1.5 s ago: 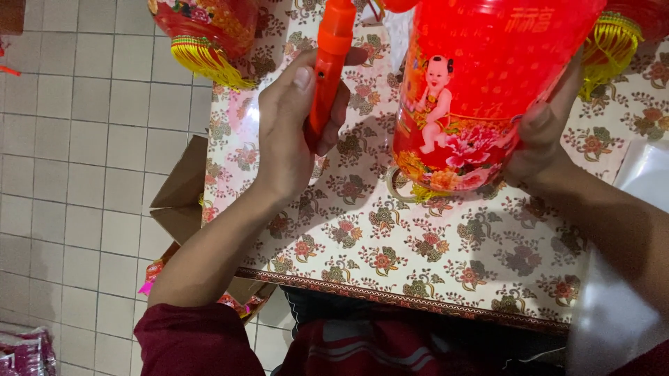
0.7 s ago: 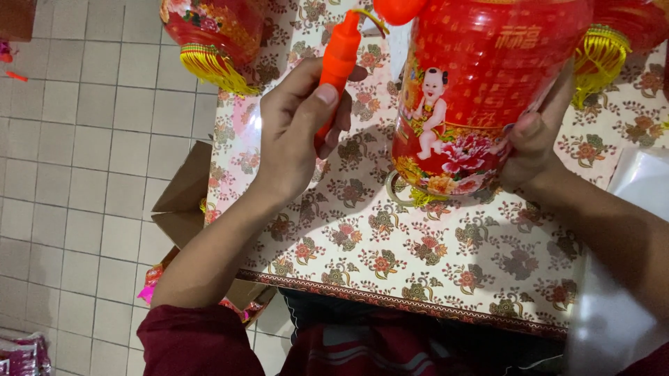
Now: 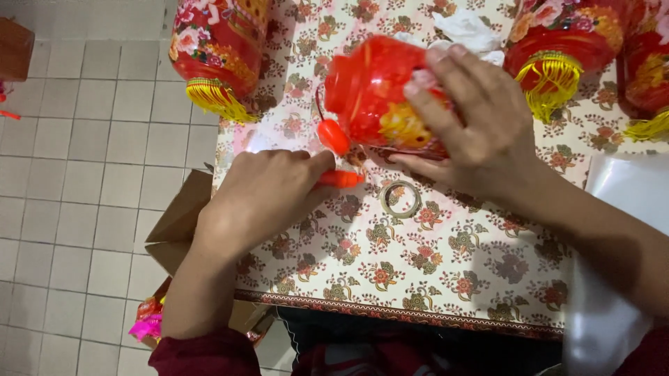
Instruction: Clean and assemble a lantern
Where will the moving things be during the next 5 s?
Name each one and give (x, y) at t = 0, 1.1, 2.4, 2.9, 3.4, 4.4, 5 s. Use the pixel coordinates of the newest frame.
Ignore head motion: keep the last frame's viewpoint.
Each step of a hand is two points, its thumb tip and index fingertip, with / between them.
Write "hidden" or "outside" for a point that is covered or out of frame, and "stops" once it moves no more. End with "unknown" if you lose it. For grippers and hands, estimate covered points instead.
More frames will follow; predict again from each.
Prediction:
orange lantern handle tube: (326, 179) (375, 194) (377, 187) (369, 188) (369, 188) (371, 187) (365, 188)
orange handle cap with wire: (351, 180) (394, 195) (391, 180) (383, 186) (379, 181) (386, 185) (383, 188)
left hand: (341, 186)/(313, 178) (368, 208)/(371, 189) (372, 198)/(370, 170) (365, 196)/(353, 180) (339, 187)/(353, 186) (381, 198)/(372, 171) (376, 198)/(375, 188)
right hand: (388, 159)/(415, 85) (385, 216)/(395, 181) (394, 190)/(398, 167) (379, 196)/(383, 171) (382, 185)/(387, 175) (387, 202)/(396, 172) (383, 199)/(394, 186)

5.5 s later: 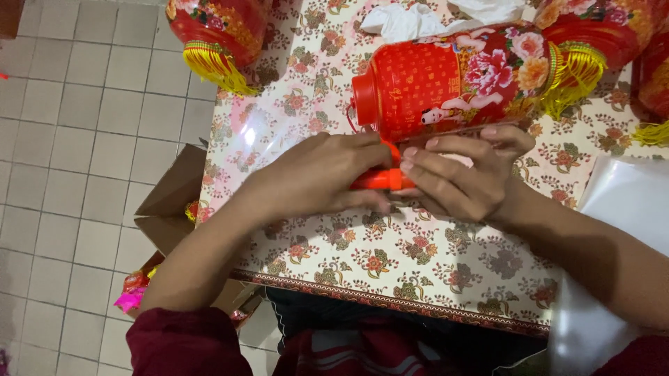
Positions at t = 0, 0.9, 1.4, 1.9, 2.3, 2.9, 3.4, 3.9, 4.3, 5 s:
orange lantern handle tube: (368, 181) (351, 158) (363, 139) (380, 163) (346, 89) (364, 143) (345, 132) (329, 99) (367, 197) (397, 190)
orange handle cap with wire: (401, 180) (393, 159) (390, 197) (369, 203) (369, 203) (369, 203) (369, 203) (369, 203) hidden hidden
blue and white battery: hidden (380, 148) (376, 137) (401, 164) (424, 157) (399, 196) stops
blue and white battery: hidden hidden hidden hidden hidden hidden hidden (427, 186) (407, 191) hidden
left hand: (392, 211)/(385, 177) (370, 144)/(388, 153) (372, 136)/(390, 128) (395, 167)/(400, 163) (338, 83)/(359, 87) (390, 169)/(394, 133) (403, 146)/(413, 155) (333, 120)/(345, 109) (370, 224)/(347, 194) (415, 211)/(404, 201)
right hand: (405, 187)/(407, 172) (405, 161)/(405, 149) (390, 173)/(399, 151) (400, 179)/(411, 159) (450, 154)/(447, 148) (415, 173)/(409, 163) (398, 177)/(405, 160) (451, 181)/(448, 179) (421, 182)/(423, 177) (411, 211)/(413, 176)

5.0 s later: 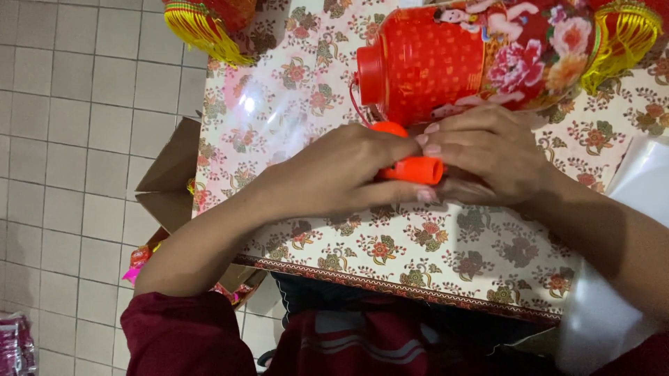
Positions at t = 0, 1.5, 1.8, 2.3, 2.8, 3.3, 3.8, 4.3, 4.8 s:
orange lantern handle tube: (408, 170) (398, 153) (411, 147) (400, 143) (401, 143) (405, 142) (411, 147) (406, 145) (391, 125)
orange handle cap with wire: hidden (450, 157) (475, 154) (479, 153) (477, 158) (476, 155) stops
left hand: (427, 195)/(414, 182) (417, 181)/(368, 139) (412, 154)/(409, 108) (407, 171)/(392, 103) (400, 157)/(397, 117) (414, 161)/(403, 115) (424, 173)/(407, 120) (414, 131)/(448, 115) (434, 134)/(423, 137)
right hand: (420, 192)/(425, 154) (435, 174)/(443, 143) (459, 177)/(448, 148) (454, 175)/(447, 141) (451, 179)/(452, 142) (452, 179)/(455, 143) (455, 176)/(450, 142) (455, 170)/(465, 153) (467, 165)/(463, 141)

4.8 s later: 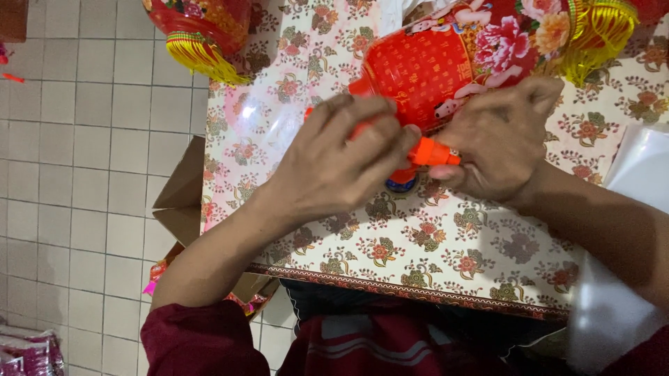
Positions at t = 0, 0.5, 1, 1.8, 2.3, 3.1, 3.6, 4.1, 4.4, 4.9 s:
red printed lantern with yellow tassel: (465, 61) (456, 55) (441, 15) (320, 25) (328, 41) (373, 69) (348, 55) (351, 56) (385, 71) (384, 110)
orange lantern handle tube: (371, 132) (276, 63) (324, 60) outside (252, 15) (302, 80) (275, 53) (264, 34) (311, 57) (325, 89)
orange handle cap with wire: (437, 155) outside (273, 17) hidden hidden (274, 35) (259, 17) outside (304, 14) (327, 42)
crumpled white tissue: (406, 13) (406, 13) (452, 22) (500, 31) (434, 25) (465, 77) (424, 127) (383, 186) (468, 60) (477, 66)
left hand: (407, 137)/(400, 140) (247, 28)/(290, 38) (352, 92)/outside (256, 20)/outside (291, 44)/outside (362, 130)/(302, 11) (335, 113)/(282, 1) (294, 60)/outside (328, 77)/(349, 57) (358, 132)/(371, 77)
right hand: (448, 164)/(446, 142) (412, 129)/(439, 20) outside (408, 33)/outside (440, 77)/(439, 27) (444, 107)/(451, 50) (399, 151)/(386, 137) (346, 212)/(329, 168) (471, 91)/(450, 5) (480, 138)/(452, 107)

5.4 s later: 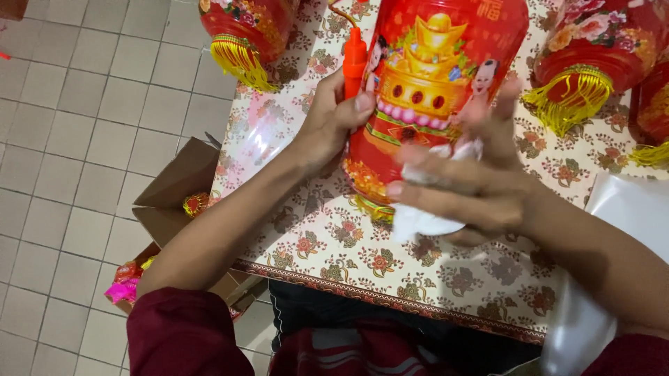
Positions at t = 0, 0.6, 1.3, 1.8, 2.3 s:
red printed lantern with yellow tassel: (431, 94) (453, 117) (456, 100) (462, 124) (460, 104)
orange lantern handle tube: (352, 84) (356, 120) (366, 105) (365, 120) (360, 103)
orange handle cap with wire: (355, 48) (365, 100) (370, 71) (373, 86) (365, 68)
crumpled white tissue: (431, 198) (588, 63) (469, 194) (506, 174) (428, 250)
left hand: (371, 108)/(393, 80) (405, 168)/(401, 53) (378, 104)/(406, 68) (401, 153)/(430, 85) (381, 119)/(406, 61)
right hand: (404, 221)/(396, 185) (571, 81)/(581, 49) (399, 158)/(430, 157) (494, 159)/(497, 155) (410, 243)/(410, 235)

